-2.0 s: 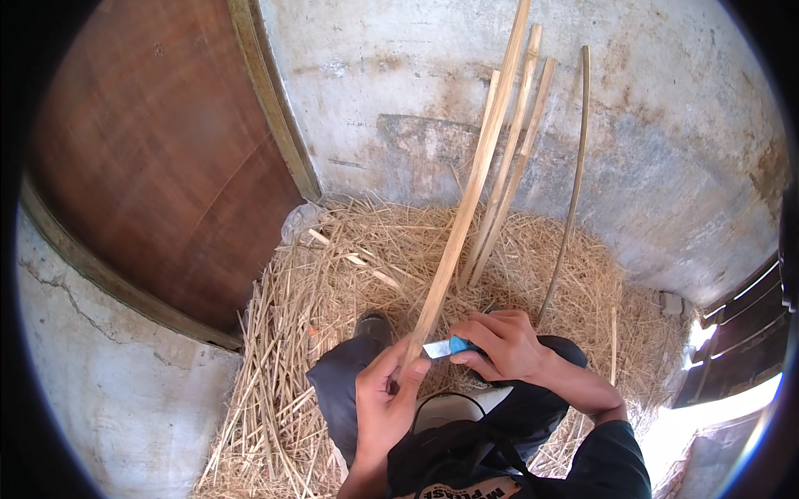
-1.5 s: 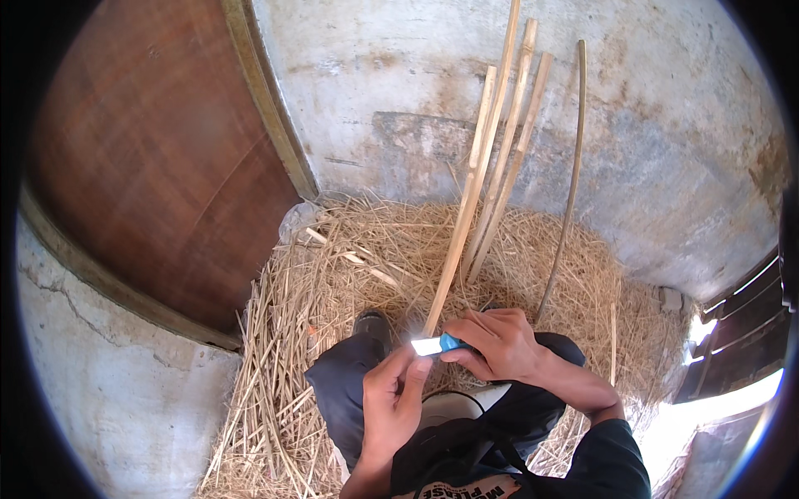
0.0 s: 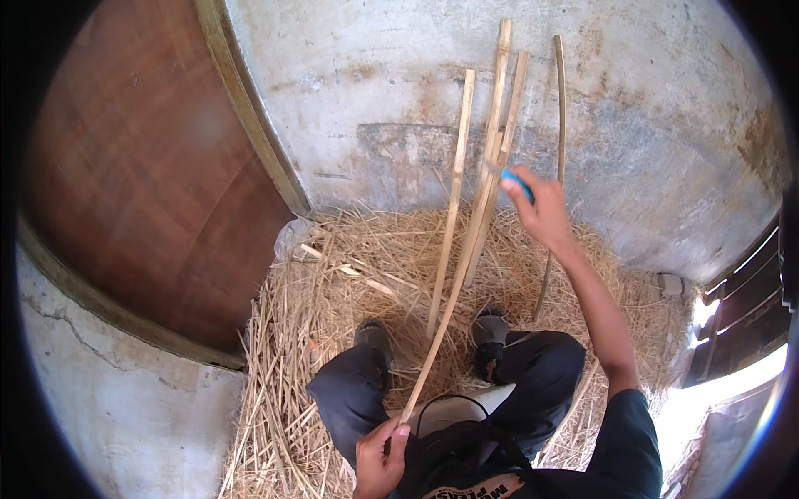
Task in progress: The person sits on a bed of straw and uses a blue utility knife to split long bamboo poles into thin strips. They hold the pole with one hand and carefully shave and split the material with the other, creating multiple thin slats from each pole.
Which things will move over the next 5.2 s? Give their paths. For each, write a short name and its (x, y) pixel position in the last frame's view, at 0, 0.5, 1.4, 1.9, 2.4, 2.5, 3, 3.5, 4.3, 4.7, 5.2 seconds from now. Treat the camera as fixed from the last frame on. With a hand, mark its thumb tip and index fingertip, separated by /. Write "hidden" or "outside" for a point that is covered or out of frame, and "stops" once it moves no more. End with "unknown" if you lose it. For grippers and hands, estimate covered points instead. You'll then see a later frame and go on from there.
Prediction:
long bamboo strip: (464, 268) (413, 230) (471, 206) (469, 208) (462, 236) (467, 252) (434, 260) (472, 223) (471, 227) (467, 234) (458, 240)
blue utility knife: (513, 182) (459, 297) (437, 349) (436, 350) (474, 287) (510, 236) (496, 265) (443, 362) stops
left hand: (403, 428)/(404, 416) (387, 388)/(384, 375) (422, 366)/(406, 352) (418, 368)/(406, 358) (409, 394)/(406, 385) (407, 405)/(403, 396) (391, 400)/(392, 401) (416, 380)/(418, 375) (420, 377)/(421, 375) (415, 383)/(418, 385) (410, 391)/(414, 395)
right hand: (504, 179)/(503, 179) (453, 310)/(457, 284) (432, 365)/(439, 340) (431, 362)/(443, 338) (470, 289)/(478, 272) (498, 241)/(505, 230) (478, 281)/(487, 262) (436, 377)/(444, 350) (434, 375)/(443, 350) stops

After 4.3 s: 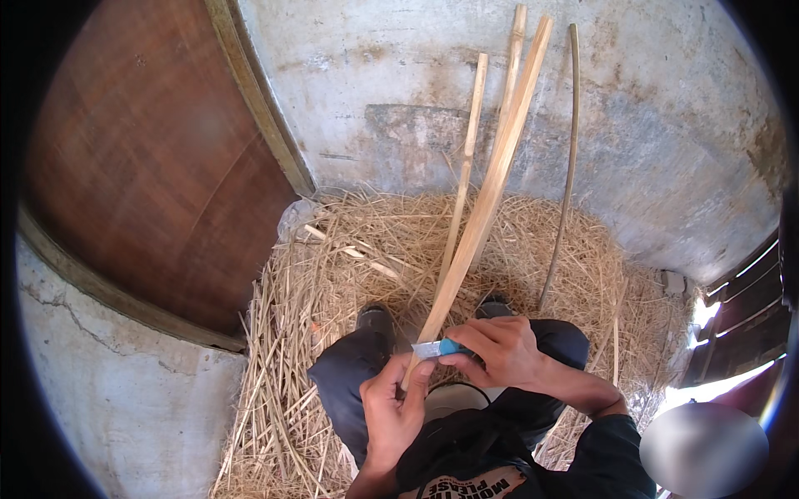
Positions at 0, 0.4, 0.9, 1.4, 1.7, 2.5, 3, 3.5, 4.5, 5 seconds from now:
long bamboo strip: (483, 210) (478, 217) (470, 223) (468, 226) (475, 268) (502, 257) (500, 236) (479, 239) (472, 244) (459, 252)
blue utility knife: (448, 347) (447, 347) (449, 343) (448, 347) (572, 225) (523, 261) (460, 356) (449, 355) (450, 344) (563, 253)
left hand: (427, 363)/(427, 360) (421, 369)/(424, 371) (416, 377)/(419, 382) (414, 386)/(417, 392) (415, 411)/(417, 415) (425, 382)/(435, 368) (433, 375)/(426, 353) (430, 367)/(423, 358) (424, 360)/(418, 345) (406, 384)/(402, 369)
right hand: (441, 361)/(451, 335) (444, 360)/(455, 335) (443, 357)/(455, 332) (450, 342)/(461, 321) (560, 222)/(560, 219) (488, 277)/(478, 254) (455, 374)/(459, 343) (445, 370)/(452, 342) (445, 357)/(458, 332) (553, 250)/(553, 248)

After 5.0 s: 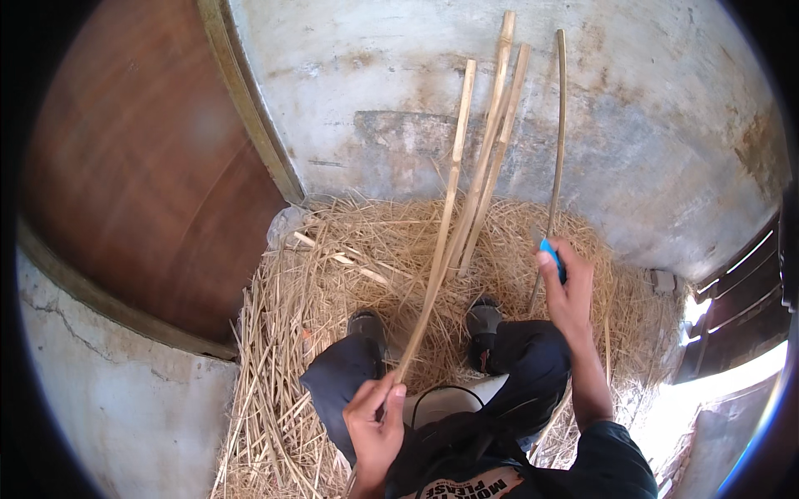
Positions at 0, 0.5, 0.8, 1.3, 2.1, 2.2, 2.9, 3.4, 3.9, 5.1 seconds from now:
long bamboo strip: (447, 256) (451, 216) (466, 205) (465, 207) (477, 261) (477, 264) (425, 293) (389, 246) (471, 258) (454, 222)
blue utility knife: (551, 254) (460, 337) (447, 355) (439, 350) (516, 256) (508, 256) (549, 145) (505, 188) (514, 233) (439, 355)
left hand: (399, 388)/(394, 373) (411, 373)/(405, 353) (420, 372)/(410, 352) (422, 365)/(416, 353) (421, 397)/(416, 376) (418, 394)/(413, 375) (339, 426)/(342, 416) (334, 392)/(354, 391) (399, 378)/(414, 361) (407, 377)/(402, 357)
right hand: (540, 252)/(540, 250) (456, 351)/(456, 327) (444, 370)/(444, 340) (436, 368)/(439, 337) (501, 263)/(508, 250) (497, 266)/(504, 252) (539, 142)/(537, 145) (489, 189)/(478, 186) (486, 222)/(472, 223) (434, 370)/(443, 339)

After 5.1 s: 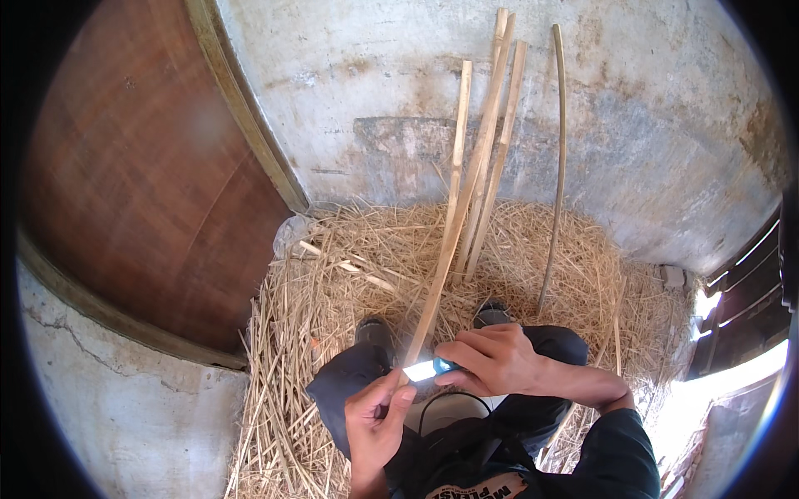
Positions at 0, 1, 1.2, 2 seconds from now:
long bamboo strip: (454, 231) (449, 226) (448, 227) (464, 272)
blue utility knife: (441, 367) (429, 365) (428, 366) (504, 243)
left hand: (410, 389)/(405, 368) (410, 383)/(405, 371) (409, 386)/(403, 370) (409, 416)/(404, 397)
right hand: (437, 382)/(444, 351) (428, 378)/(436, 351) (426, 379)/(435, 353) (492, 253)/(498, 236)

